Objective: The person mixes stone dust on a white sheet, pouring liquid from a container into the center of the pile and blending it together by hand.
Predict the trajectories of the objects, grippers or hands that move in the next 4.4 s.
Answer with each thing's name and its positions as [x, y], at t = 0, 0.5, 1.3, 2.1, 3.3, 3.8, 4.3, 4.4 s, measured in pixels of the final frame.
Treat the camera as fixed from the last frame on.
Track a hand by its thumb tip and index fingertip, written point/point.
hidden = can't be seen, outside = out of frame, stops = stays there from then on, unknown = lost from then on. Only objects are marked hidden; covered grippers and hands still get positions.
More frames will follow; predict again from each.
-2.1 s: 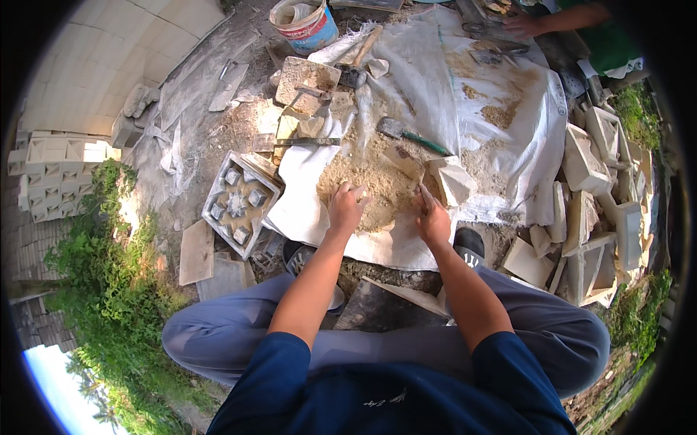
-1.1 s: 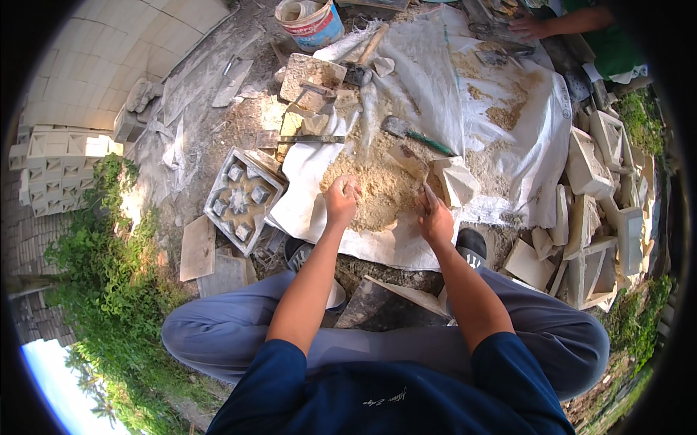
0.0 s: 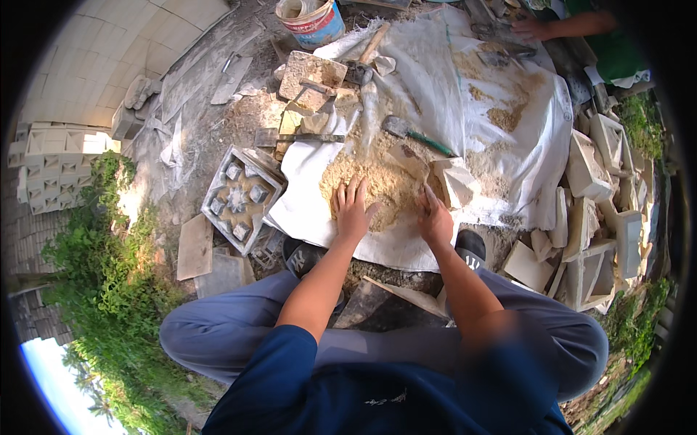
metal hand trowel: [412, 164] [413, 164] [410, 164] [411, 163] [398, 178] [375, 219] [369, 195] [379, 193]
left hand: [379, 202]/[364, 180] [346, 189]/[342, 178] [329, 169]/[330, 188] [336, 168]/[342, 168] [315, 207]/[313, 213] [320, 214]/[326, 218] [318, 228]/[311, 228] [321, 226]/[312, 227]
right hand: [422, 203]/[427, 185] [423, 211]/[427, 183] [421, 207]/[425, 183] [421, 205]/[425, 182] [395, 207]/[400, 198] [368, 223]/[374, 216] [380, 219]/[384, 213] [390, 218]/[394, 213]

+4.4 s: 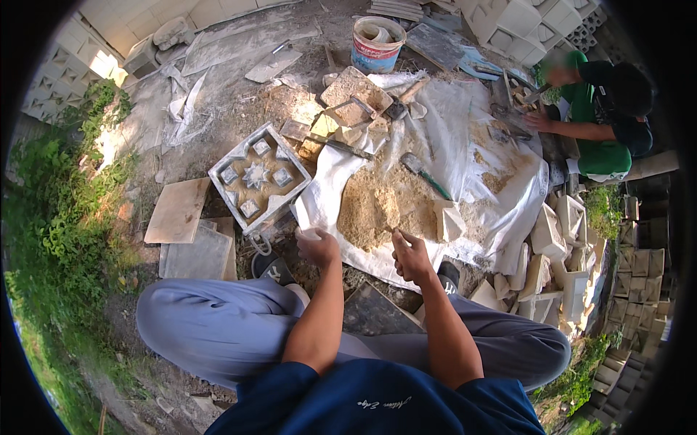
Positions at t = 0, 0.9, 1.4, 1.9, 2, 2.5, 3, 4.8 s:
metal hand trowel: [389, 211] [319, 175] [273, 152] [266, 160] [266, 162] [289, 155] [343, 152] [375, 199]
left hand: [318, 229]/[306, 228] [278, 190]/[283, 161] [229, 166]/[238, 143] [227, 171]/[240, 145] [227, 173]/[241, 147] [238, 179]/[242, 154] [307, 193]/[301, 168] [339, 197]/[342, 178]
right hand: [396, 234]/[393, 232] [340, 194]/[343, 196] [278, 173]/[283, 173] [278, 190]/[284, 165] [282, 195]/[285, 170] [303, 204]/[304, 175] [361, 204]/[358, 177] [380, 221]/[375, 222]

